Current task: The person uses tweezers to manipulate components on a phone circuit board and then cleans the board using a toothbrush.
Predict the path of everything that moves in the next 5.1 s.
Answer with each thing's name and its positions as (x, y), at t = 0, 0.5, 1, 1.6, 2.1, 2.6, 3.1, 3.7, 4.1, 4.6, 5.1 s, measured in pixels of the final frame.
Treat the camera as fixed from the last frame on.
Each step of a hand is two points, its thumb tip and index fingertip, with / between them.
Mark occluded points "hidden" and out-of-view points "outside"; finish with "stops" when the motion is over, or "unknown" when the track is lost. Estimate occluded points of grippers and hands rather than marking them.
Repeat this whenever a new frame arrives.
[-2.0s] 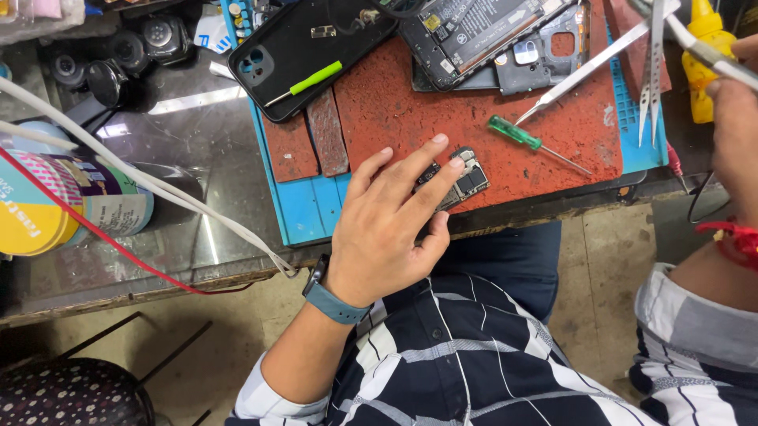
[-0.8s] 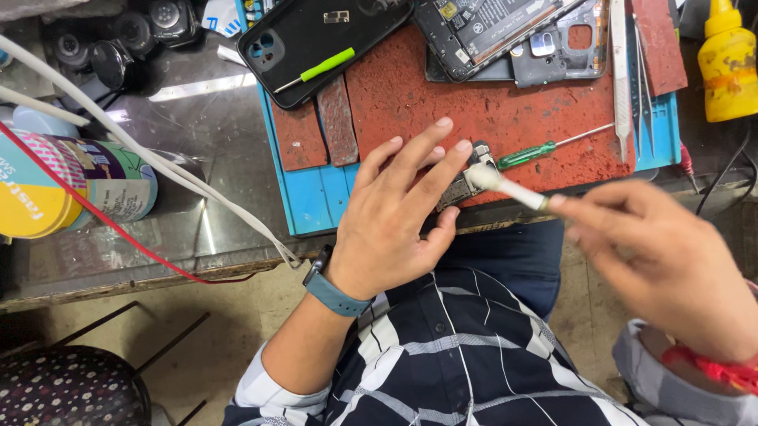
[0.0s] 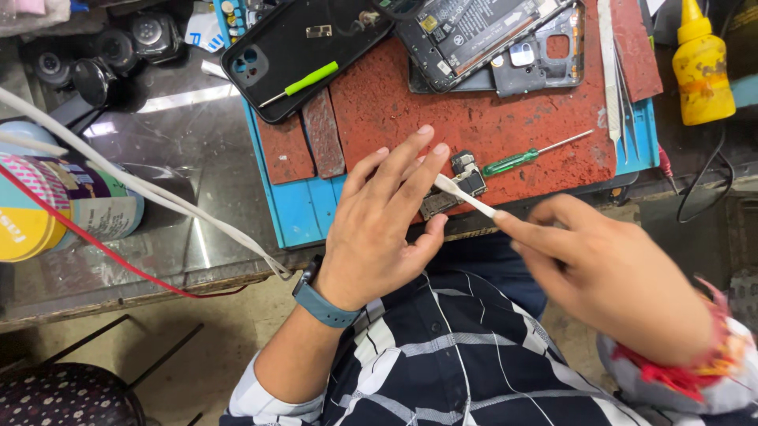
white toothbrush: (497, 215) (511, 227) (499, 212) (505, 199) (538, 212) (509, 207) (499, 170) (551, 137) (520, 190) (529, 195) (519, 195)
dark green screwdriver: (533, 154) (533, 154) (533, 154) (533, 154) (533, 154) (533, 154) (535, 152) (591, 80) stops
left hand: (440, 222)/(445, 145) (441, 222)/(444, 145) (439, 220)/(447, 145) (443, 219)/(439, 141) (440, 217)/(457, 155) (431, 218)/(440, 142) (420, 200)/(436, 143) (475, 209)/(432, 129) (455, 206)/(435, 135) (457, 205)/(421, 127) (458, 208)/(431, 131)
right hand: (523, 262)/(504, 222) (524, 261)/(500, 221) (527, 247)/(501, 210) (542, 232)/(511, 200) (599, 250)/(554, 215) (548, 249)/(519, 210) (498, 211)/(506, 160) (572, 177)/(571, 138) (558, 229)/(531, 194) (560, 224)/(519, 190) (566, 231)/(529, 199)

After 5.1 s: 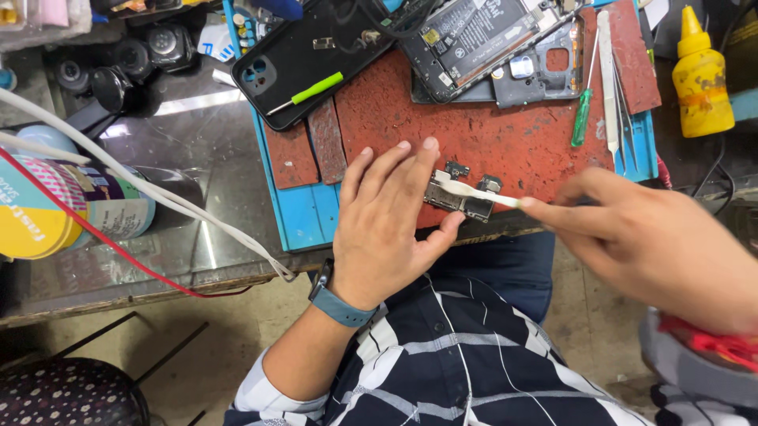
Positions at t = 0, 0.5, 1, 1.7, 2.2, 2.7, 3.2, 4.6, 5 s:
white toothbrush: (518, 204) (505, 201) (532, 212) (514, 211) (540, 211) (512, 208) (544, 221) (527, 209) (534, 207)
left hand: (456, 216)/(431, 142) (453, 217)/(443, 148) (455, 215)/(445, 151) (454, 216)/(444, 155) stops
right hand: (563, 240)/(528, 208) (562, 239)/(528, 209) (563, 243)/(525, 209) (550, 243)/(516, 210) (587, 250)/(551, 212) (556, 244)/(527, 211) (573, 252)/(540, 216) (564, 237)/(536, 206) (573, 234)/(543, 206)

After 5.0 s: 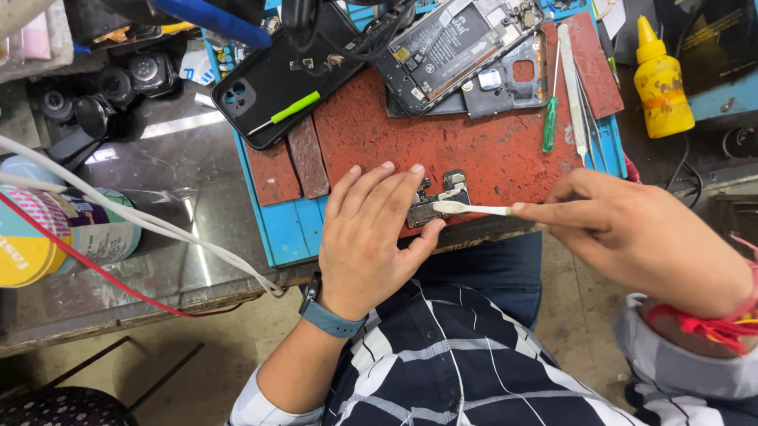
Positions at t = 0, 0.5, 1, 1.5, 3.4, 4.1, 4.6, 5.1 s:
white toothbrush: (510, 211) (521, 205) (518, 207) (521, 205) (500, 169) stops
dark paper cup: (741, 143) (741, 143) (741, 143) (741, 143) (741, 143) (740, 142) (742, 192) (654, 396)
right hand: (549, 235)/(520, 210) (557, 229)/(531, 206) (557, 230)/(530, 207) (557, 229)/(531, 205) (701, 173)/(728, 153) (690, 138)/(714, 123) (696, 197)/(722, 186) (603, 393)/(675, 343)

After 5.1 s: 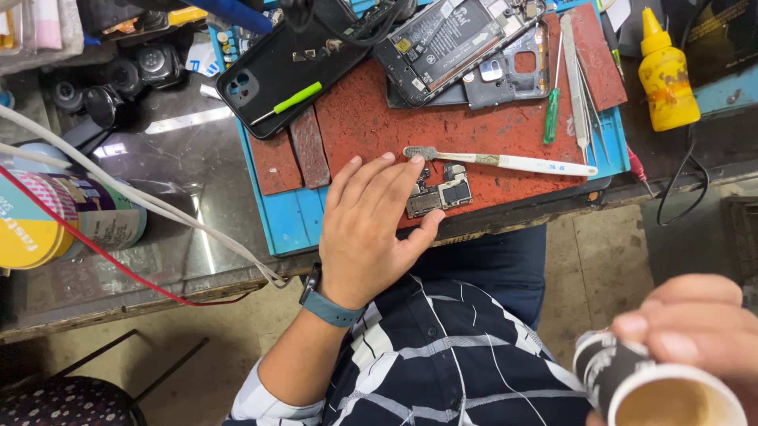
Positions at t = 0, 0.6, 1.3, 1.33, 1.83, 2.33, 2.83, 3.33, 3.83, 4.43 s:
dark paper cup: (649, 385) hidden hidden hidden (740, 231) (748, 180) (756, 133) stops
right hand: (602, 387)/(675, 335) (621, 408)/(679, 411) (623, 394)/(672, 395) (624, 390)/(673, 391) (688, 278)/(736, 273) unknown

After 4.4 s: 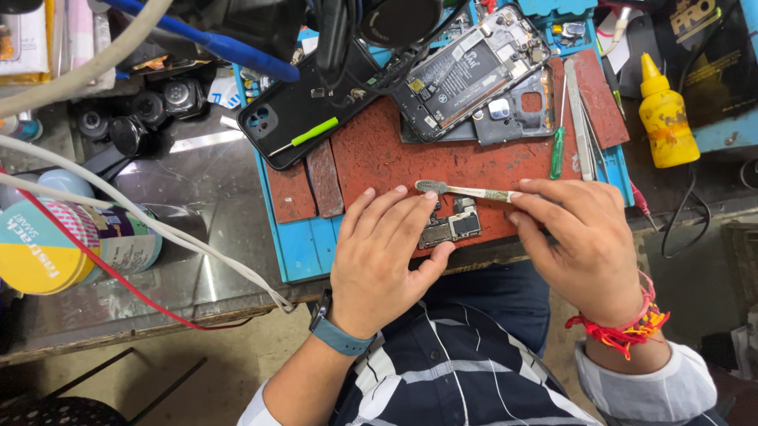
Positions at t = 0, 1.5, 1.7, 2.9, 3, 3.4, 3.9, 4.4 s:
white toothbrush: (509, 196) (500, 255) (499, 255) (500, 245) (500, 249) (511, 261) (518, 252) (499, 266)
right hand: (516, 219)/(517, 197) (517, 267)/(503, 238) (513, 271)/(501, 241) (509, 282)/(500, 247) (504, 291)/(501, 250) (519, 282)/(505, 246) (529, 273)/(515, 240) (511, 296)/(498, 259)

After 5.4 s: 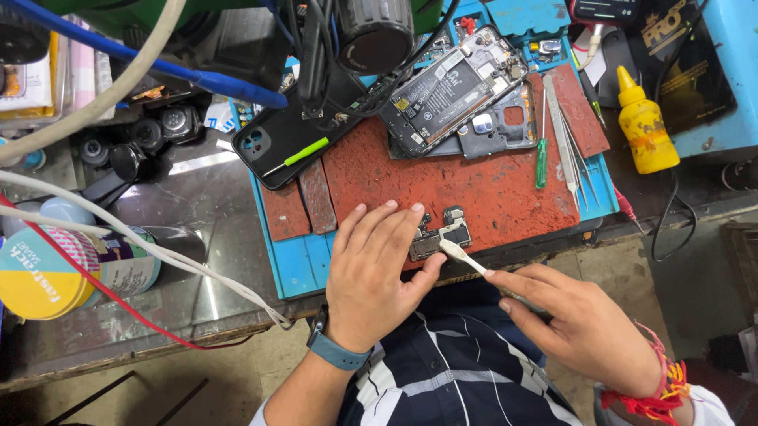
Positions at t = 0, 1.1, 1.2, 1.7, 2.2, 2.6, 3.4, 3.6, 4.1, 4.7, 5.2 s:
white toothbrush: (491, 277) (491, 278) (491, 278) (493, 277) (490, 277) (499, 273) (483, 261) (490, 268) (487, 267) (479, 264) (487, 269)
right hand: (506, 310)/(487, 275) (506, 314)/(487, 277) (508, 314)/(485, 275) (508, 310)/(491, 277) (506, 309)/(482, 273) (520, 308)/(496, 270) (509, 303)/(481, 261) (507, 306)/(478, 264) (515, 306)/(480, 262) (508, 302)/(475, 260) (522, 308)/(482, 266)

